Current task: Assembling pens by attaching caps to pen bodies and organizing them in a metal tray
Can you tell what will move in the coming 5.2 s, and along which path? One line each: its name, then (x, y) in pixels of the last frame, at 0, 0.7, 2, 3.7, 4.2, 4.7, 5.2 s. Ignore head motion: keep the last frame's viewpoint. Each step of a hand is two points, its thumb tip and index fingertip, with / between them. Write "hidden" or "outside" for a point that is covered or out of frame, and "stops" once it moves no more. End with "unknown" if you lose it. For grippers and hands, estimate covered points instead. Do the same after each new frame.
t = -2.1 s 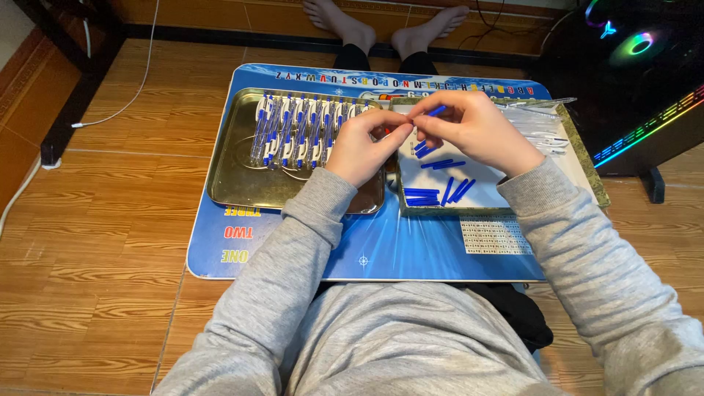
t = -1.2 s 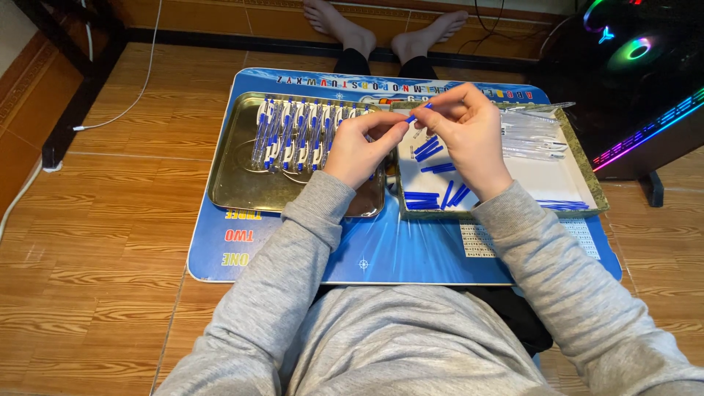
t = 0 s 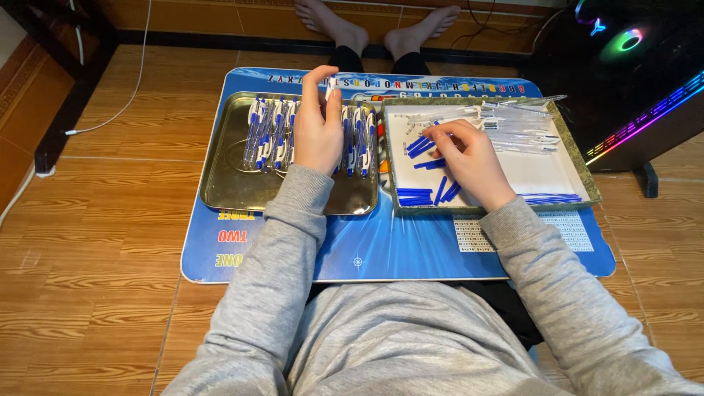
clear pen barrel with white clip: (331, 90) (225, 86) (252, 120) hidden hidden hidden hidden
clear pen barrel with white clip: hidden hidden (502, 150) (409, 102) (403, 101) (400, 86) (387, 84)
left hand: (337, 95)/(334, 70) (217, 74)/(205, 77) (259, 124)/(250, 116) (398, 123)/(395, 107) (393, 119)/(395, 105) (384, 113)/(389, 96) (376, 113)/(381, 94)
right hand: (435, 136)/(425, 137) (437, 136)/(429, 128) (494, 158)/(493, 143) unknown

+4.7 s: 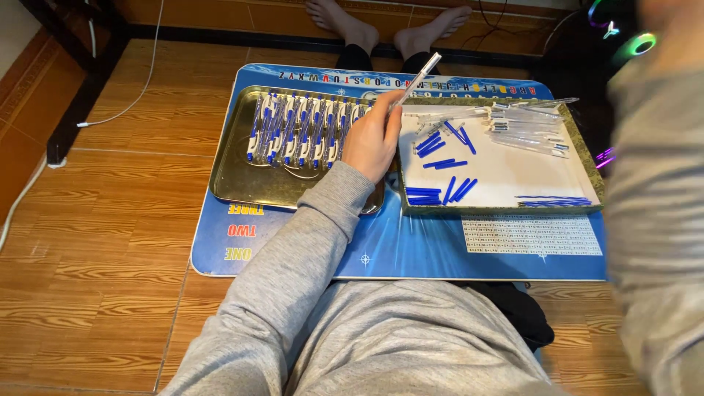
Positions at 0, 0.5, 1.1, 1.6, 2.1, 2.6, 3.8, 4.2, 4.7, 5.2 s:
clear pen barrel with white clip: (415, 84) (402, 82) (407, 89) (403, 91) (408, 97) (414, 113) (408, 114) (409, 118) stops
small metal spring: hidden hidden hidden hidden (435, 139) (429, 102) hidden hidden hidden hidden
left hand: (398, 111)/(403, 94) (390, 111)/(395, 92) (395, 117)/(399, 98) (400, 111)/(401, 100) (400, 113)/(408, 93) (408, 128)/(422, 98) (406, 125)/(418, 94) (408, 127)/(420, 97) (408, 130)/(418, 103) (408, 131)/(417, 104)

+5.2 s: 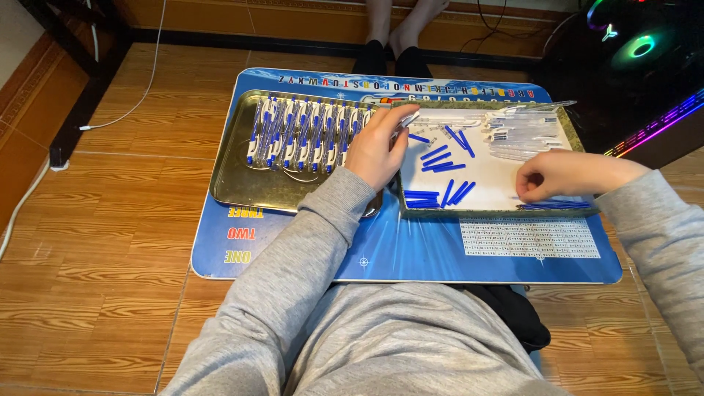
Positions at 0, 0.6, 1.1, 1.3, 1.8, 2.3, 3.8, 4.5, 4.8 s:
clear pen barrel with white clip: (404, 122) (406, 139) (407, 143) (408, 142) (404, 138) (405, 135) (400, 129) stops
thin blue ink refill: (550, 204) (469, 141) (467, 138) (468, 137) (467, 121) (431, 126) hidden hidden hidden
short blue pen plunger: (417, 137) hidden hidden hidden hidden hidden (438, 114) (421, 116) (415, 121)
left hand: (405, 132)/(414, 104) (422, 138)/(423, 134) (426, 141)/(425, 137) (427, 142)/(424, 139) (423, 137)/(422, 130) (421, 136)/(420, 124) (418, 127)/(419, 116) (419, 126)/(415, 117) (418, 129)/(414, 122)
right hand: (526, 199)/(528, 199) (459, 147)/(454, 142) (453, 146)/(446, 141) (453, 146)/(446, 140) (486, 109)/(472, 117) (428, 135)/(426, 123) (437, 115)/(430, 110) (432, 114)/(427, 106) (428, 135)/(414, 117)

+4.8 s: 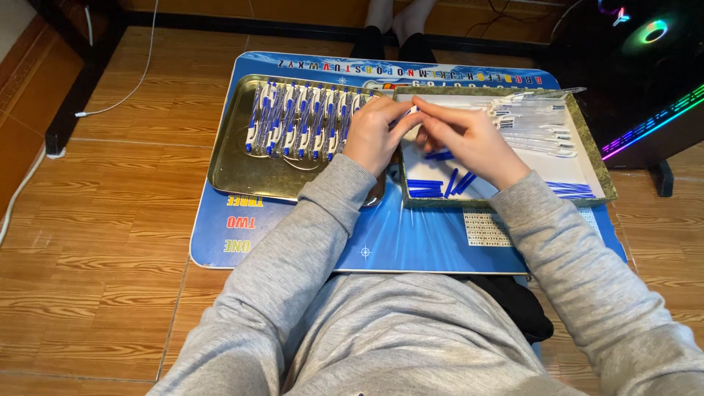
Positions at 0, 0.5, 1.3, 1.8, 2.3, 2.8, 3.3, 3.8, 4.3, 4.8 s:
clear pen barrel with white clip: (403, 117) (371, 70) (253, 107) (253, 109) (255, 105) (262, 102) hidden hidden hidden hidden
short blue pen plunger: (417, 107) (381, 56) hidden hidden hidden hidden hidden hidden hidden hidden
clear pen barrel with white clip: hidden hidden hidden hidden (526, 141) (533, 158) (518, 94) (391, 66) (368, 81) (369, 94)
left hand: (420, 116)/(415, 108) (377, 73)/(373, 63) (248, 118)/(246, 105) (254, 113)/(253, 111) (255, 106)/(250, 100) (262, 103)/(259, 95) (397, 104)/(400, 87) (377, 75)/(376, 62) (360, 65)/(367, 68) (372, 76)/(375, 80)
right hand: (430, 122)/(416, 103) (452, 132)/(439, 105) (447, 137)/(433, 126) (455, 136)/(444, 126) (520, 138)/(522, 127) (540, 164)/(540, 155) (506, 108)/(509, 92) (415, 128)/(413, 118) (406, 123)/(404, 111) (406, 111)/(404, 111)

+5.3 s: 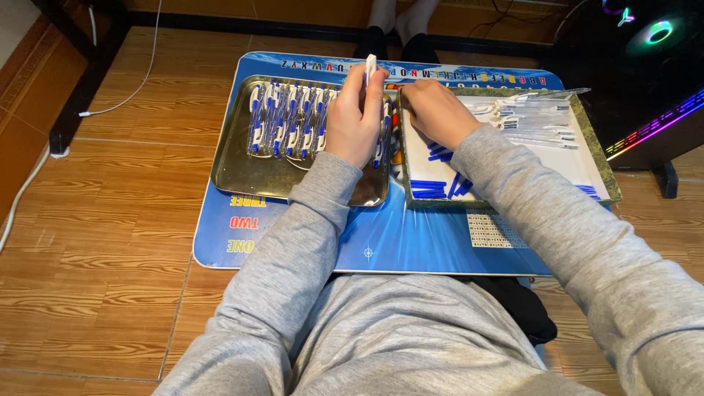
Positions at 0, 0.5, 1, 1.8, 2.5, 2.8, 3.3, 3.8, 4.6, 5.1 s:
clear pen barrel with white clip: (368, 84) (374, 83) (384, 93) (381, 103) (380, 104) (382, 105) (401, 124) (405, 132) (393, 110) (393, 110)
small metal spring: hidden hidden (416, 71) (402, 82) hidden hidden hidden hidden hidden hidden
thin blue ink refill: hidden hidden hidden hidden (558, 188) (554, 190) (467, 123) (438, 122) hidden hidden
short blue pen plunger: (470, 125) (470, 125) (470, 125) (470, 125) (470, 125) (470, 125) (470, 125) (470, 125) (470, 125) (455, 133)
left hand: (381, 79)/(386, 75) (386, 83)/(390, 79) (395, 95)/(397, 77) (402, 96)/(403, 92) (401, 96)/(405, 90) (403, 96)/(406, 91) (423, 120)/(424, 115) (426, 129)/(428, 121) (409, 104)/(412, 96) (409, 103)/(412, 97)
right hand: (414, 111)/(412, 108) (414, 113)/(411, 110) (423, 78)/(416, 69) (412, 86)/(403, 78) (542, 181)/(540, 173) (544, 186)/(545, 187) (467, 130)/(463, 125) (447, 124)/(440, 124) (483, 150)/(485, 146) (467, 147)/(475, 143)

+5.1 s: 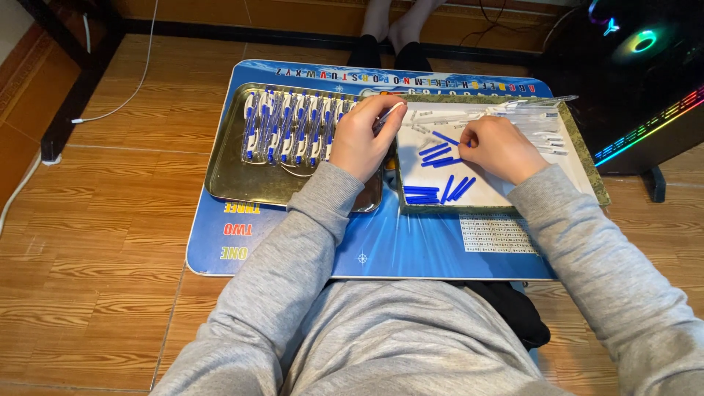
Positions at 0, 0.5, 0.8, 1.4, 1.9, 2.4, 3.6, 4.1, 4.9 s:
clear pen barrel with white clip: (386, 117) (395, 133) (390, 128) (394, 133) (396, 129) (397, 131) (324, 77) (269, 95) (270, 101)
short blue pen plunger: (447, 139) (437, 129) (439, 117) (441, 120) (440, 116) (430, 121) (330, 58) hidden hidden
left hand: (402, 110)/(405, 103) (419, 125)/(425, 119) (412, 120)/(418, 113) (419, 128)/(423, 121) (419, 130)/(424, 122) (421, 130)/(423, 124) (337, 84)/(316, 49) (274, 108)/(270, 89) (290, 112)/(280, 109)
right hand: (460, 152)/(467, 148) (444, 138)/(447, 131) (466, 122)/(461, 113) (461, 114)/(459, 105) (458, 113)/(456, 103) (435, 129)/(434, 120) (454, 135)/(443, 127) (456, 135)/(442, 129) (468, 155)/(462, 147)

